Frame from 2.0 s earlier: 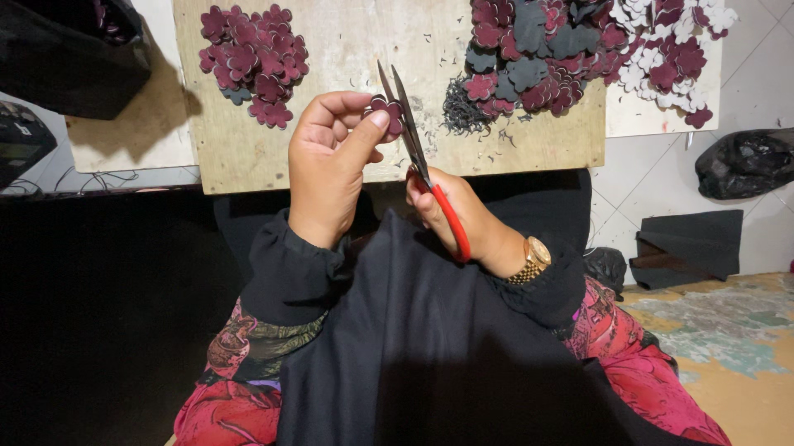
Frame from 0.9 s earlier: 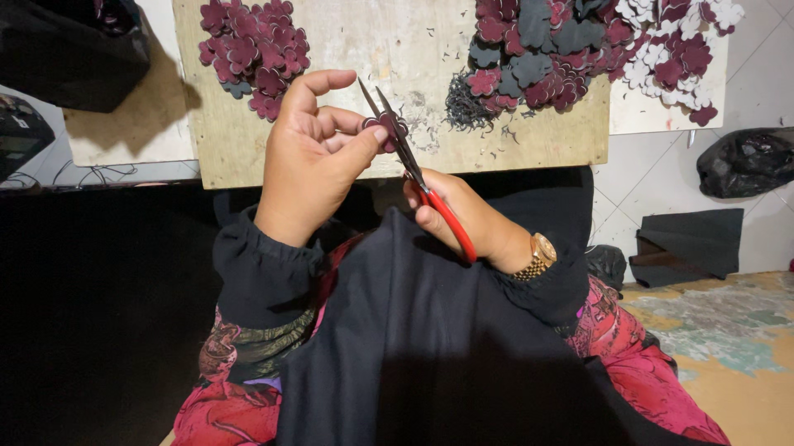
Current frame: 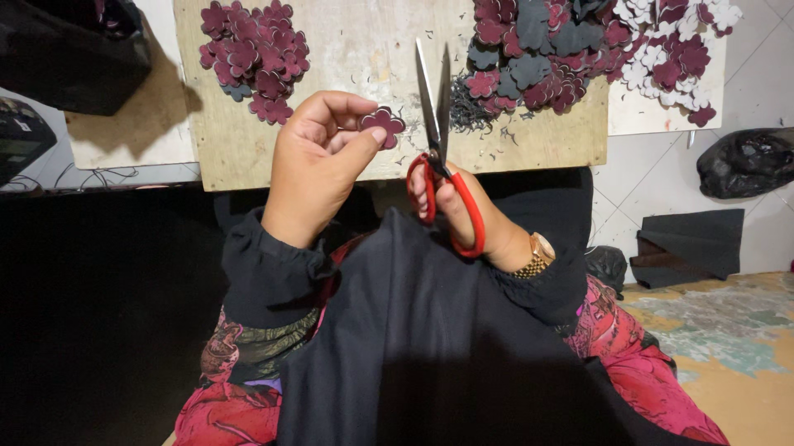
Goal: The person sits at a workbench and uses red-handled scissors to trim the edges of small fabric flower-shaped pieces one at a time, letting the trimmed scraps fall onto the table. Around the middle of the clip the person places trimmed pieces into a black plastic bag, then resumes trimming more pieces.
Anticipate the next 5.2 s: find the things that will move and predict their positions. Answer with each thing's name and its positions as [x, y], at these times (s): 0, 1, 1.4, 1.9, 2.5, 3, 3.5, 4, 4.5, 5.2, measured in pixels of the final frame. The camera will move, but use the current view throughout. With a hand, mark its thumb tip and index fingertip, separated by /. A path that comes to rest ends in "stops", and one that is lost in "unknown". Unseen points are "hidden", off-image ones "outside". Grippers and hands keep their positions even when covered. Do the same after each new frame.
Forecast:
large red-handled scissors: [438, 161] [428, 175] [427, 173] [427, 172] [423, 172] [462, 133] [491, 99] [493, 104] [494, 104] [486, 102]
maroon fabric flower: [382, 128] [407, 147] [407, 145] [400, 140] [386, 132] [376, 102] [383, 114] [398, 141] [392, 137] hidden
left hand: [379, 131]/[372, 107] [399, 139]/[399, 132] [399, 138]/[399, 130] [394, 133]/[396, 125] [384, 133]/[378, 114] [292, 80]/[360, 77] [325, 81]/[384, 80] [339, 86]/[409, 106] [372, 121]/[401, 109] [317, 70]/[232, 25]
right hand: [446, 193]/[418, 192] [430, 210]/[411, 199] [430, 205]/[414, 196] [430, 202]/[416, 198] [423, 199]/[420, 206] [464, 146]/[450, 169] [484, 94]/[466, 133] [485, 106]/[471, 137] [480, 104]/[465, 134] [468, 102]/[456, 130]

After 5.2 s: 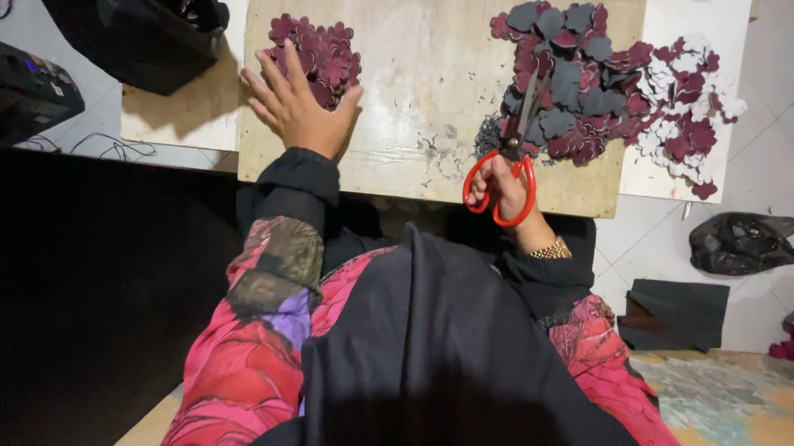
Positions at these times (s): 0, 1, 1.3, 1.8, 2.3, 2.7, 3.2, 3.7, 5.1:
large red-handled scissors: [512, 145] [471, 132] [476, 119] stops
bunch of maroon fabric flowers: [320, 58] [320, 58] [320, 58] [320, 58] [316, 73] [316, 73] [349, 24] [244, 75] hidden
open black plastic bag: [139, 37] [139, 37] outside [171, 24] [206, 56] [220, 70] [221, 74] [219, 78] [223, 85]
left hand: [358, 89]/[290, 36] [341, 21]/outside outside [211, 58]/[203, 53] [204, 122]/[211, 125] [225, 139]/[225, 147] [238, 133]/[241, 140] [253, 134]/[260, 134] [180, 123]/[201, 123]
right hand: [495, 142]/[479, 165] [444, 135]/[465, 154] [451, 128]/[483, 138] [463, 139]/[500, 152] [319, 122]/[320, 54] [316, 96]/[322, 63] [361, 10]/outside [265, 65]/[277, 65] [329, 137]/[321, 117]

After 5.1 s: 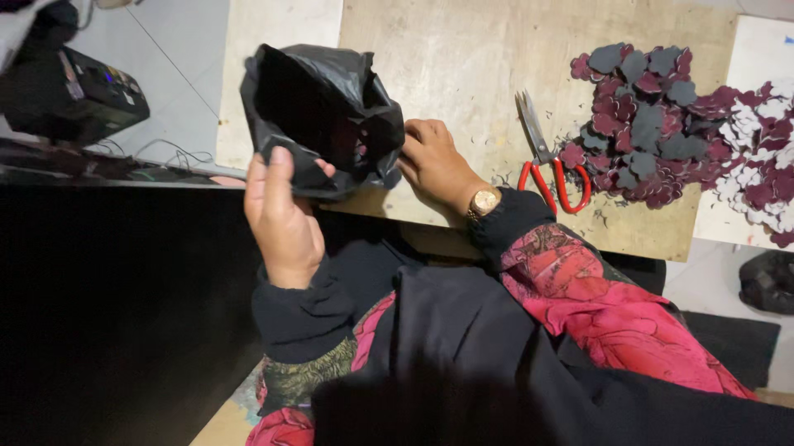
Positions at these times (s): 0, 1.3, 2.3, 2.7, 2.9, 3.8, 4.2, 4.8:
large red-handled scissors: [542, 154] [542, 154] [524, 143] [622, 166] [608, 171] [665, 120] [553, 214] [548, 219]
open black plastic bag: [323, 120] [276, 35] [299, 60] stops
maroon fabric flower: hidden hidden hidden [548, 145] [537, 146] [565, 121] [535, 153] [530, 161]
left hand: [275, 151]/[292, 150] outside [500, 175]/[464, 117] [574, 152]/[554, 116] [561, 145]/[558, 125] [555, 122]/[552, 103] [527, 163]/[517, 119] [524, 169]/[503, 123]
right hand: [394, 158]/[388, 138] [507, 158]/[500, 150] [519, 174]/[547, 156] [625, 177]/[601, 187] [647, 178]/[589, 190] [635, 163]/[606, 139] [569, 282]/[522, 205] [568, 284]/[512, 224]

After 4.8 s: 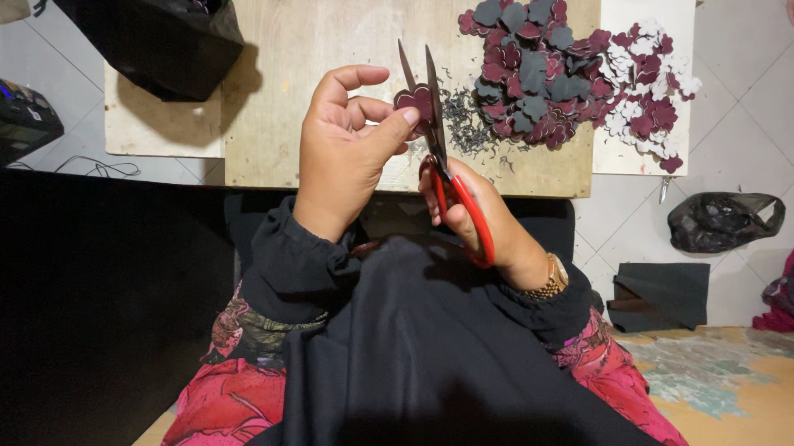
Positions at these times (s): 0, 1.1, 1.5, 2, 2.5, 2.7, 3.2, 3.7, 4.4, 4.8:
large red-handled scissors: [439, 161] [452, 169] [448, 171] [445, 174] [439, 177] [441, 177] [438, 181] [442, 184] [445, 177] [444, 171]
maroon fabric flower: [416, 108] [432, 126] [429, 138] [426, 144] [414, 137] [415, 137] [416, 146] [422, 153] [429, 150] [429, 145]
left hand: [410, 115]/[385, 74] [423, 130]/[419, 127] [422, 131]/[417, 130] [421, 137]/[417, 135] [415, 135]/[411, 128] [416, 137]/[408, 129] [413, 149]/[405, 141] [418, 151]/[413, 150] [424, 146]/[415, 148] [425, 142]/[417, 144]
right hand: [456, 214]/[417, 177] [481, 216]/[416, 166] [474, 221]/[419, 178] [471, 224]/[412, 179] [465, 230]/[414, 193] [467, 232]/[413, 193] [465, 236]/[413, 190] [472, 236]/[409, 186] [468, 223]/[412, 184] [458, 217]/[411, 172]

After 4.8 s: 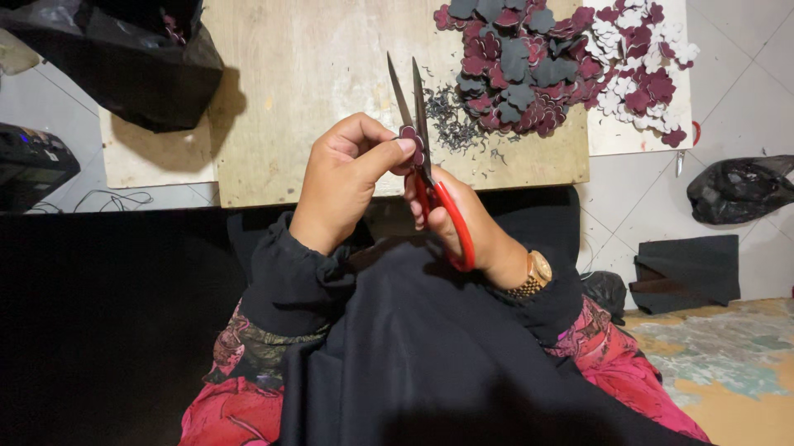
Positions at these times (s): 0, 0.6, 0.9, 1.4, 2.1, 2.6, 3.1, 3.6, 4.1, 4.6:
large red-handled scissors: [426, 172] [442, 158] [427, 170] [417, 174] stops
maroon fabric flower: [409, 147] [399, 136] [384, 134] [384, 125] stops
left hand: [405, 144]/[397, 148] [394, 138]/[389, 131] [383, 132]/[382, 124] [383, 132]/[385, 116] [388, 132]/[374, 124] [392, 129]/[376, 125] [390, 127]/[378, 117] [392, 131]/[381, 120] [391, 130]/[381, 119] [390, 133]/[371, 106]
right hand: [440, 217]/[397, 175] [455, 194]/[417, 181] [445, 212]/[405, 177] [431, 219]/[397, 182] [430, 217]/[398, 188] [433, 213]/[404, 188] [434, 215]/[407, 195] [438, 218]/[403, 186] [436, 215]/[407, 189] [434, 218]/[400, 188]

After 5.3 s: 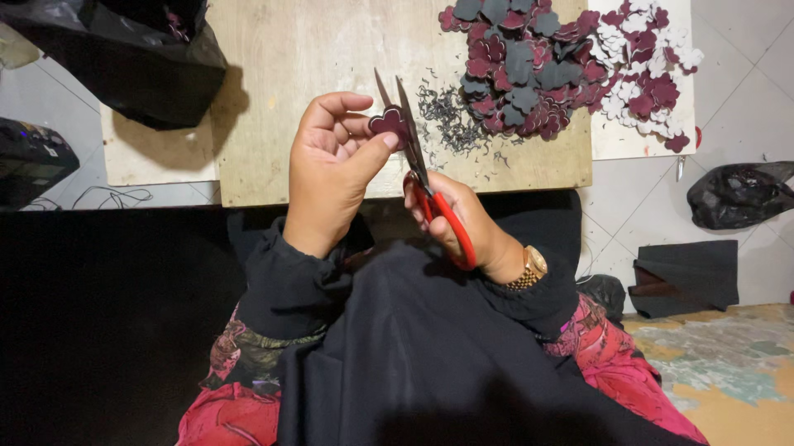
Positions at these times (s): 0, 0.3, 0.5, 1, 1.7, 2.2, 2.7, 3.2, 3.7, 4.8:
maroon fabric flower: [390, 126] [388, 128] [384, 131] [388, 135] [389, 131] [401, 145] [408, 145] [407, 156] [403, 162] [411, 148]
left hand: [390, 138]/[368, 102] [385, 140]/[365, 97] [384, 143]/[361, 97] [386, 144]/[366, 100] [381, 141]/[360, 100] [395, 152]/[386, 137] [399, 149]/[395, 144] [402, 154]/[399, 153] [398, 158]/[396, 160] [406, 146]/[401, 153]

